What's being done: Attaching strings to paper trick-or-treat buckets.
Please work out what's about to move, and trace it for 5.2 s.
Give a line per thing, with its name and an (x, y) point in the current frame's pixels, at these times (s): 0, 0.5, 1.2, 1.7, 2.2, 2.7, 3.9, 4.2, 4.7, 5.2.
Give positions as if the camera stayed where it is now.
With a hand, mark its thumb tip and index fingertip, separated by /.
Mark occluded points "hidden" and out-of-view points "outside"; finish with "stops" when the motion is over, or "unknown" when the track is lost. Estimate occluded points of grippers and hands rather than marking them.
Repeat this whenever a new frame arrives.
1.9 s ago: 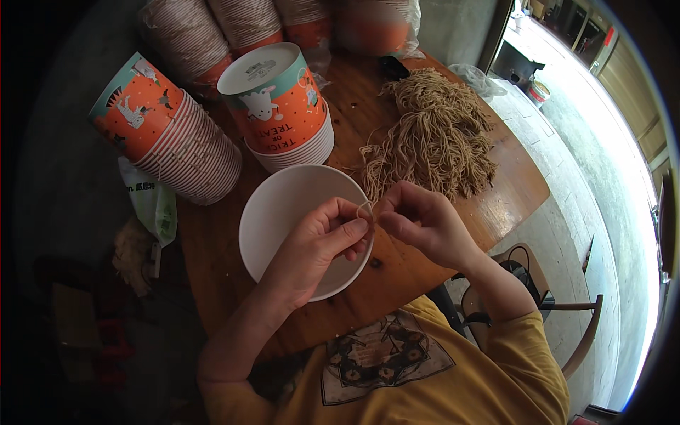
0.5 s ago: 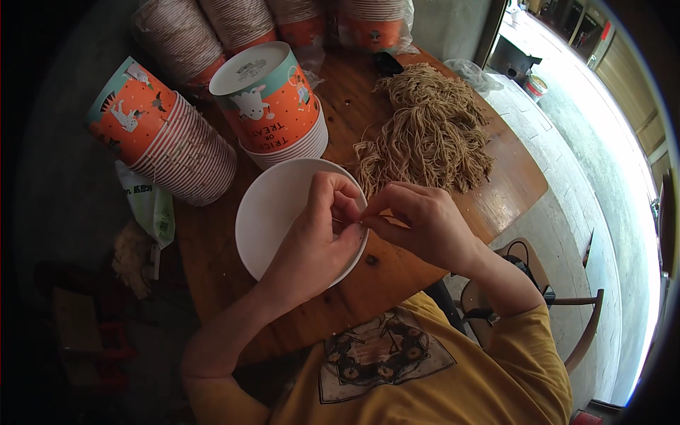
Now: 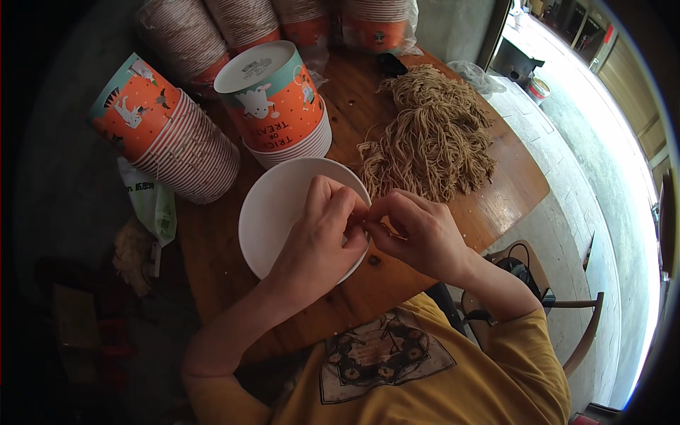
left hand: (357, 230)/(359, 210) (360, 227)/(357, 215) (355, 222)/(360, 206) (359, 227)/(359, 222) (356, 223)/(364, 223) (358, 233)/(360, 222) (360, 226)/(355, 195) (361, 222)/(356, 194) (360, 223)/(362, 209) (365, 244)/(360, 221)
right hand: (373, 232)/(380, 223) (376, 229)/(383, 222) (376, 225)/(381, 218) (375, 223)/(381, 214) (374, 226)/(375, 227) (372, 232)/(376, 230) (373, 224)/(380, 218) (377, 226)/(378, 217) (383, 219)/(385, 215) (399, 231)/(394, 218)

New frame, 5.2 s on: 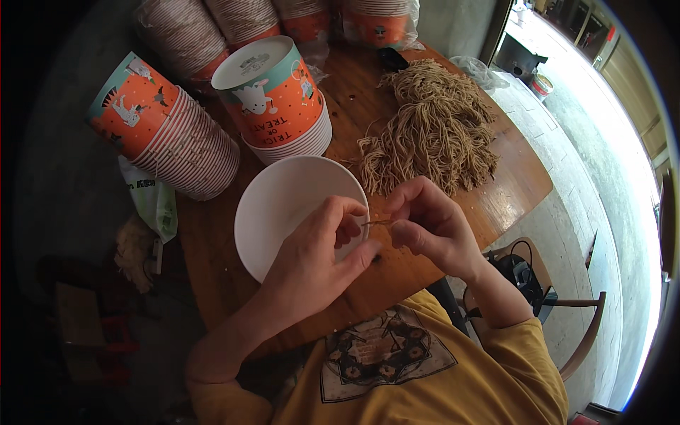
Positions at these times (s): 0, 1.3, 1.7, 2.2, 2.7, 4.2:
orange paper bucket with white inside: (297, 216) (283, 206) (260, 217) (252, 221) (257, 218) (269, 218)
piece of twine: (376, 222) (312, 261) (269, 228) (271, 207) (270, 209) (290, 210)
left hand: (365, 241)/(360, 218) (220, 240)/(228, 240) (308, 251)/(293, 232) (238, 261)/(246, 215) (253, 267)/(262, 223) (274, 274)/(278, 215)
right hand: (399, 228)/(394, 215) (458, 266)/(433, 269) (436, 192)/(415, 192) (326, 217)/(315, 217) (316, 248)/(306, 242) (332, 244)/(331, 241)

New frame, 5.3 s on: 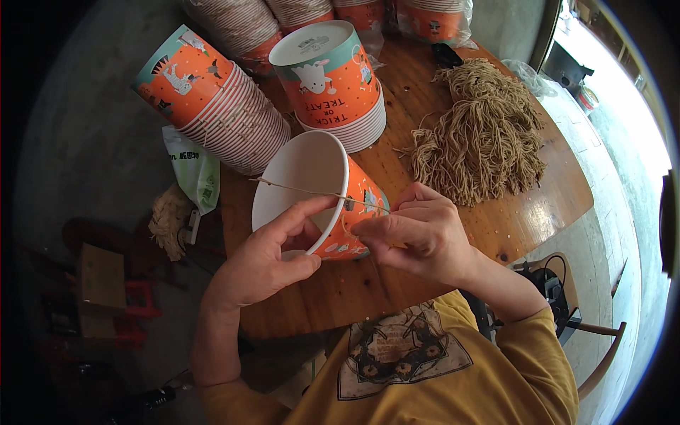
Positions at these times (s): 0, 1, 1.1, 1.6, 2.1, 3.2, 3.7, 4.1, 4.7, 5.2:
orange paper bucket with white inside: (319, 197) (320, 182) (319, 182) (312, 176) (315, 182) (319, 188) (342, 192) stops
piece of twine: (340, 197) (350, 159) (353, 159) (356, 165) (354, 173) (331, 190) (370, 180) (381, 193) (391, 156) (390, 178)
left hand: (316, 262)/(329, 201) (342, 236)/(357, 199) (350, 237)/(361, 205) (347, 223)/(359, 204) (337, 218)/(332, 192) (362, 209)/(359, 208) (356, 179)/(362, 183) (392, 193)/(398, 199) (397, 185)/(403, 186) (403, 195)/(407, 192)
right hand: (374, 237)/(362, 231) (370, 231)/(364, 222) (366, 231)/(360, 222) (370, 236)/(372, 219) (372, 208)/(372, 199) (383, 220)/(392, 211) (405, 218)/(410, 208) (373, 194)/(380, 181) (410, 208)/(416, 201) (401, 229)/(406, 218)

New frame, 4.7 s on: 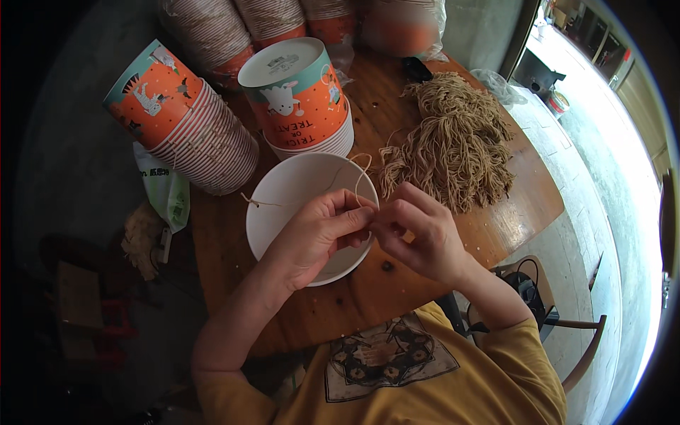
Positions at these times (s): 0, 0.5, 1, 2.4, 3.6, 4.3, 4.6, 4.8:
piece of twine: (359, 178) (359, 202) (346, 207) (313, 197) (321, 195) (317, 200) stops
left hand: (366, 208)/(372, 208) (371, 218)/(376, 214) (373, 229)/(363, 198) (367, 231)/(358, 208) (371, 231)/(371, 224) (375, 228)/(365, 214) (374, 230)/(364, 209) (373, 231)/(360, 208)
right hand: (379, 230)/(385, 223) (371, 251)/(375, 241) (383, 216)/(370, 208) (379, 236)/(387, 222) (383, 231)/(388, 216) (389, 230)/(394, 215) (392, 227)/(397, 216) (391, 230)/(399, 219)

